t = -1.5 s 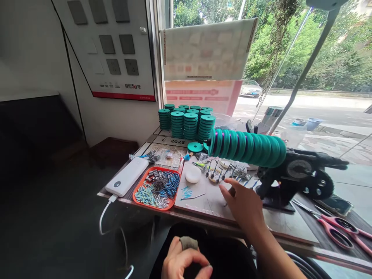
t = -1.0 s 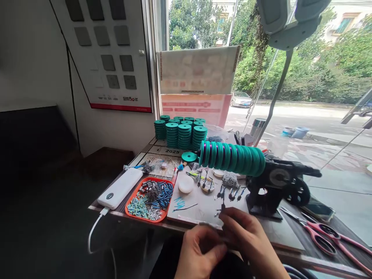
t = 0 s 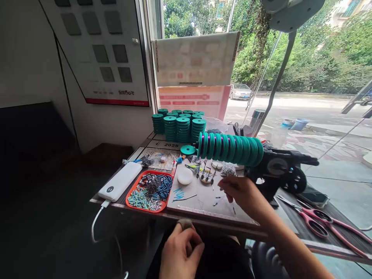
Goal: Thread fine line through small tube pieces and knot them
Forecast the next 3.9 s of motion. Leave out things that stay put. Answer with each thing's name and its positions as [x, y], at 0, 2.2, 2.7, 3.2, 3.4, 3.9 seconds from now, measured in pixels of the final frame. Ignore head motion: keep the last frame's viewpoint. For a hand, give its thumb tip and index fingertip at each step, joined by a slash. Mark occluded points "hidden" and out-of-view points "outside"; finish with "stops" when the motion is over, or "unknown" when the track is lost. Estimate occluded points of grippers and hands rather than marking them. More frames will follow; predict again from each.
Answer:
right hand: [218, 181]/[220, 192] [217, 252]/[214, 263] [208, 254]/[205, 269] [195, 260]/[191, 274] [188, 261]/[185, 275] [185, 264]/[185, 278]

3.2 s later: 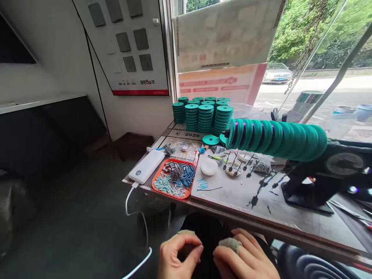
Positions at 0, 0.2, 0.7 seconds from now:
left hand: [200, 245]/[201, 248] [194, 243]/[195, 247] [198, 254]/[197, 257]
right hand: [223, 248]/[218, 259] [216, 247]/[212, 258] [213, 249]/[212, 262]

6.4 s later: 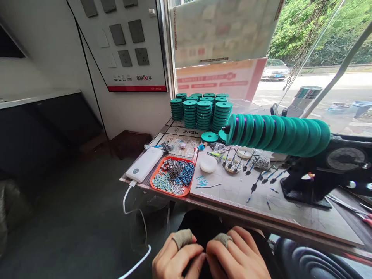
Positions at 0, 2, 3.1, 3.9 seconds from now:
right hand: [213, 246]/[211, 256] [216, 240]/[208, 240] [238, 223]/[229, 230] [225, 217]/[224, 227]

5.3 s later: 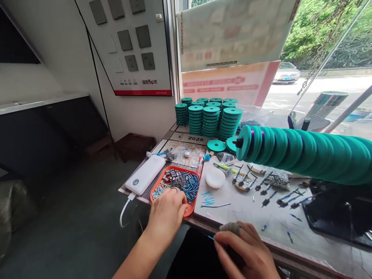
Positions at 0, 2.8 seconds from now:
left hand: [182, 202]/[185, 206] [209, 243]/[220, 241]
right hand: [222, 240]/[216, 246] [230, 229]/[228, 237]

